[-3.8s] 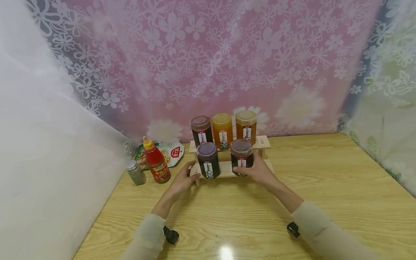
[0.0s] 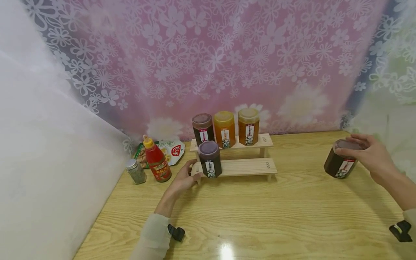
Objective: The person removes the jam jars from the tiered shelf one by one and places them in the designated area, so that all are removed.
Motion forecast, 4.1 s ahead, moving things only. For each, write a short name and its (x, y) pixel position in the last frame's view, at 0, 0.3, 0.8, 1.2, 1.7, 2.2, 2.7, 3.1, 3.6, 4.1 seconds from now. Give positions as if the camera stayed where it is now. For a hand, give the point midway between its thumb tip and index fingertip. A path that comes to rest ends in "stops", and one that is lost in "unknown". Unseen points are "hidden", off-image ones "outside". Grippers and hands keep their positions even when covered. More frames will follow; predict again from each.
purple jam jar: (210, 159) (210, 159) (210, 159) (210, 159) (210, 159) (210, 159) (210, 159) (211, 159) (225, 163) (243, 167)
right hand: (348, 139) (341, 131) (302, 137) (277, 148) (250, 157) (230, 160) (215, 161) (212, 161) (225, 167) (242, 170)

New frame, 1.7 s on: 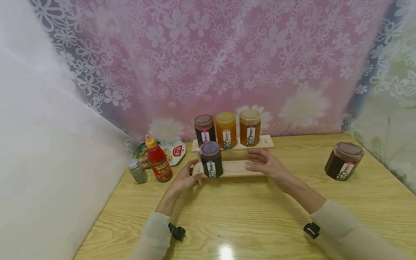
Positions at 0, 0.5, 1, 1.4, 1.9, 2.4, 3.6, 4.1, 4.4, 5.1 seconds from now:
purple jam jar: (211, 160) (211, 160) (211, 159) (212, 159) (226, 164) (244, 168) (302, 154) (315, 155) (312, 157) (308, 160)
right hand: (251, 158) (231, 161) (217, 162) (213, 161) (226, 167) (243, 171) (304, 152) (319, 151) (318, 153) (311, 154)

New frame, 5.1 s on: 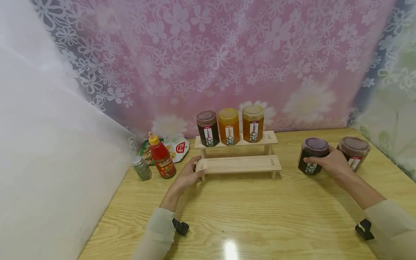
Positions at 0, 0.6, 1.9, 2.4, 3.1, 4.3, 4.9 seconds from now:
amber jam jar: (253, 123) (253, 123) (253, 123) (253, 124) (260, 128) (289, 150) (317, 171)
right hand: (316, 150) (313, 141) (266, 121) (254, 122) (259, 128) (287, 148) (319, 170)

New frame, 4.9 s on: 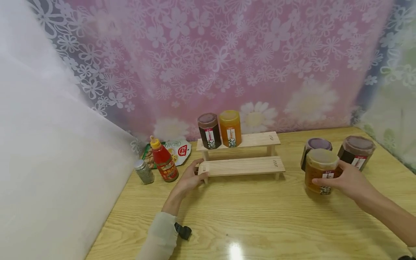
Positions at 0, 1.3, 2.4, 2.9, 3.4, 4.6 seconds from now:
amber jam jar: (321, 171) (372, 177) hidden (374, 179) stops
right hand: (323, 171) (365, 166) unknown

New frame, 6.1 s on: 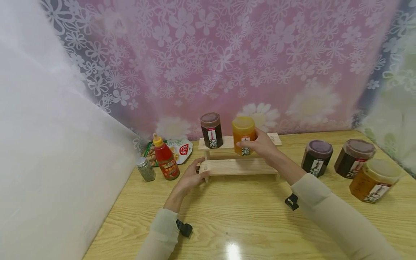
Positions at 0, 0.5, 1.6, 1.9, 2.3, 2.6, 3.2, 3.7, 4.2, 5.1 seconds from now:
yellow-orange jam jar: (244, 136) (255, 141) (305, 166) (316, 174) (324, 177) (328, 177) (332, 178) (332, 178) (331, 177) (325, 170)
right hand: (243, 136) (252, 141) (305, 165) (315, 171) (326, 174) (329, 176) (329, 178) (335, 171) (335, 162) (312, 144)

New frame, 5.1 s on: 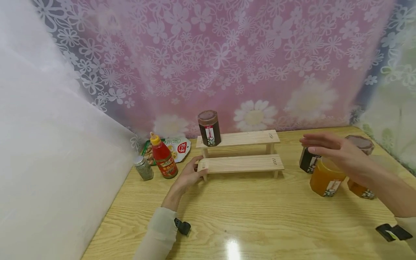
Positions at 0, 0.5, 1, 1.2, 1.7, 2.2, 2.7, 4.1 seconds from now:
dark berry jam jar: (209, 128) (209, 128) (209, 128) (209, 128) (209, 128) (210, 128) (213, 130) (276, 167)
right hand: (310, 141) (276, 137) (249, 133) (240, 131) (221, 130) (211, 129) (213, 131) (276, 166)

